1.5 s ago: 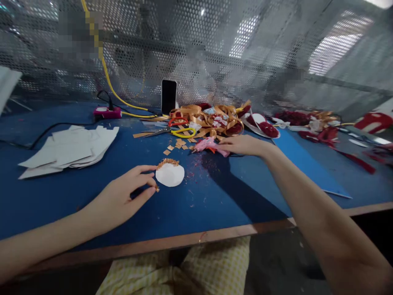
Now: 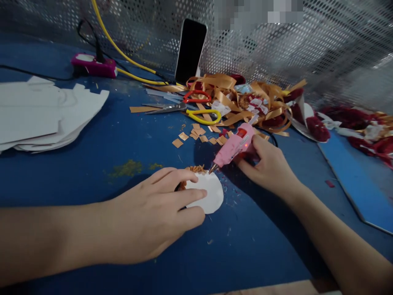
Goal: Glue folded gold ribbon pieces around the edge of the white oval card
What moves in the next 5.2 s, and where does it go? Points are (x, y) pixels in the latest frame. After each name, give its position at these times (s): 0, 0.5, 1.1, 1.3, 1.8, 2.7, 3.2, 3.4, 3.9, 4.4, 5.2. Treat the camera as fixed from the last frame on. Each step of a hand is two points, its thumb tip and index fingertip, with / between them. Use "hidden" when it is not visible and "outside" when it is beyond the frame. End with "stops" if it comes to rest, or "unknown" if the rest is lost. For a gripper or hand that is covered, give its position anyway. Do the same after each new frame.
pink hot glue gun: (236, 146) (234, 144) (234, 143) (235, 143) (237, 143) (257, 134) (257, 141) stops
white oval card with gold trim: (206, 191) (206, 190) (206, 191) (206, 191) (206, 191) (205, 194) (204, 197) (204, 199) (205, 193) stops
folded gold ribbon piece: hidden hidden (201, 220) (201, 221) (201, 220) (185, 193) (203, 185) (204, 192) (218, 173) (211, 168) (206, 168)
left hand: (182, 214)/(191, 221) (181, 212)/(193, 221) (185, 212)/(197, 219) (185, 212)/(197, 219) (186, 214)/(197, 220) (192, 180)/(192, 185) (198, 188)/(198, 189) (199, 192)/(200, 192) (194, 195)/(201, 171) (187, 195)/(206, 170) (190, 195)/(197, 166)
right hand: (236, 156)/(247, 156) (232, 156)/(241, 153) (234, 155)/(245, 154) (237, 154)/(249, 154) (241, 152)/(249, 153) (257, 144)/(266, 131) (214, 189)/(211, 185) (214, 188)/(210, 186) (221, 178)/(219, 178) (218, 169)/(215, 172) (214, 170)/(207, 170)

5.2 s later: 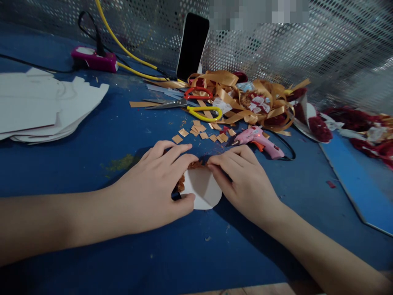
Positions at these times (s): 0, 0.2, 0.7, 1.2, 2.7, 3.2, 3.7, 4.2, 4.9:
white oval card with gold trim: (202, 187) (202, 187) (202, 187) (201, 187) (198, 198) (202, 189) (205, 181) (202, 185) (199, 184)
folded gold ribbon piece: (205, 165) (204, 165) (204, 165) (206, 166) (210, 175) (214, 168) (221, 162) (214, 162) hidden
left hand: (188, 191)/(196, 162) (188, 191)/(194, 161) (189, 191)/(193, 162) (189, 193)/(192, 167) (190, 188)/(179, 193) (193, 182)/(184, 187) (200, 175)/(192, 169) (193, 176)/(192, 148) (194, 170)/(194, 156)
right hand: (213, 167)/(206, 167) (212, 167)/(206, 168) (212, 167)/(204, 165) (214, 172)/(215, 173) (219, 176)/(217, 181) (231, 181)/(219, 168) (226, 170)/(221, 178) (218, 171)/(213, 183) (225, 160)/(220, 173)

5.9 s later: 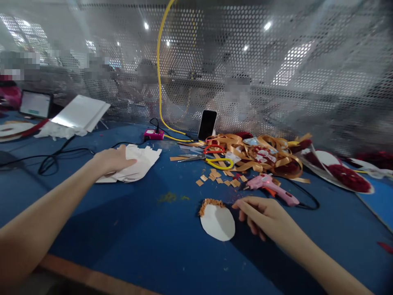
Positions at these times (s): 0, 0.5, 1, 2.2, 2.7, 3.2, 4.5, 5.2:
pink hot glue gun: (269, 184) (269, 184) (269, 184) (269, 184) (269, 184) (269, 184) (262, 184) (261, 177)
stack of white card scraps: (132, 163) (136, 165) (137, 164) (151, 162) (155, 156) stops
gold ribbon square: (200, 182) (200, 182) (200, 182) (200, 182) (200, 182) (200, 182) (200, 182) (212, 184)
left hand: (130, 160)/(125, 155) (135, 157)/(122, 151) (136, 155)/(119, 150) unknown
right hand: (234, 203)/(238, 216) (234, 202)/(236, 213) (235, 201)/(239, 215) (152, 168)/(156, 162) (153, 174)/(155, 167) (158, 167)/(158, 159) (262, 188)/(267, 185) (262, 187)/(280, 173)

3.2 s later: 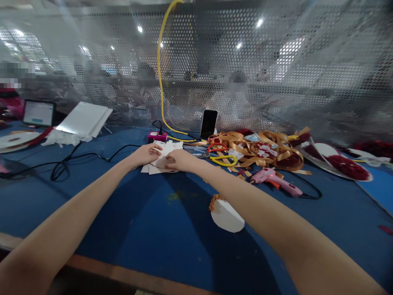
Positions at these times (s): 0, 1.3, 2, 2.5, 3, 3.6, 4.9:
pink hot glue gun: (274, 179) (268, 178) (266, 172) (264, 174) (262, 176) (260, 187) (256, 193)
white oval card with gold trim: (227, 215) (227, 215) (227, 215) (231, 218) (227, 205) (228, 203) (227, 196)
gold ribbon square: (208, 179) (208, 179) (220, 180) (240, 223) (235, 210) (242, 220) (243, 220)
left hand: (163, 157)/(163, 152) (210, 182)/(204, 179) (218, 182)/(218, 183) (238, 235)/(238, 219) (226, 208)/(225, 202) (220, 214)/(235, 219) (235, 236)/(238, 224)
right hand: (165, 167)/(165, 160) (267, 182)/(272, 178) (267, 181)/(284, 166) unknown

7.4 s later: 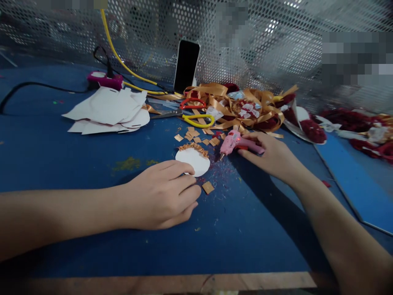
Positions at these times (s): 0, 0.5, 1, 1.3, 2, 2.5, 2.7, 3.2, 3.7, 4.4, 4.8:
gold ribbon square: (208, 188) (208, 188) (208, 188) (208, 188) (208, 187) (208, 185) (209, 185) (219, 156) (204, 180) stops
left hand: (195, 203)/(198, 193) (195, 205)/(197, 201) (197, 206)/(194, 204) (196, 205)/(194, 204) (198, 207)/(203, 197) (198, 207)/(206, 195) (199, 205)/(206, 196) (202, 182)/(212, 188) (204, 174)/(208, 177) (202, 179)/(208, 178) (203, 177)/(206, 176)
right hand: (240, 150)/(242, 139) (219, 194)/(220, 194) (215, 191)/(217, 191) (214, 189)/(218, 190) (215, 191)/(217, 188) (215, 187)/(216, 188) (216, 185)/(217, 188) (226, 154)/(229, 160) (214, 187)/(213, 193) (215, 177)/(216, 174) (211, 176)/(209, 175)

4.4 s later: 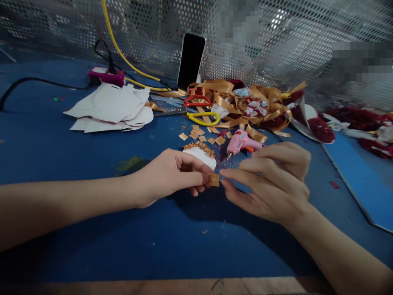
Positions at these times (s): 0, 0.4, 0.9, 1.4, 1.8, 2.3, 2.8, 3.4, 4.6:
gold ribbon square: (214, 179) (214, 179) (217, 176) (218, 174) (218, 176) (216, 178) (216, 178) (215, 177) (211, 215)
left hand: (210, 180)/(216, 179) (211, 179)/(214, 177) (215, 187)/(217, 185) (218, 183)/(217, 178) (220, 186)/(217, 179) (213, 184)/(217, 181) (214, 183)/(214, 180) (211, 181)/(216, 179) (205, 220)/(205, 218)
right hand: (223, 178)/(224, 175) (219, 177)/(218, 177) (224, 174)/(225, 179) (223, 175)/(227, 181) (222, 176)/(226, 183) (220, 176)/(226, 184) (220, 177)/(225, 185) (219, 176)/(223, 184) (210, 213)/(202, 205)

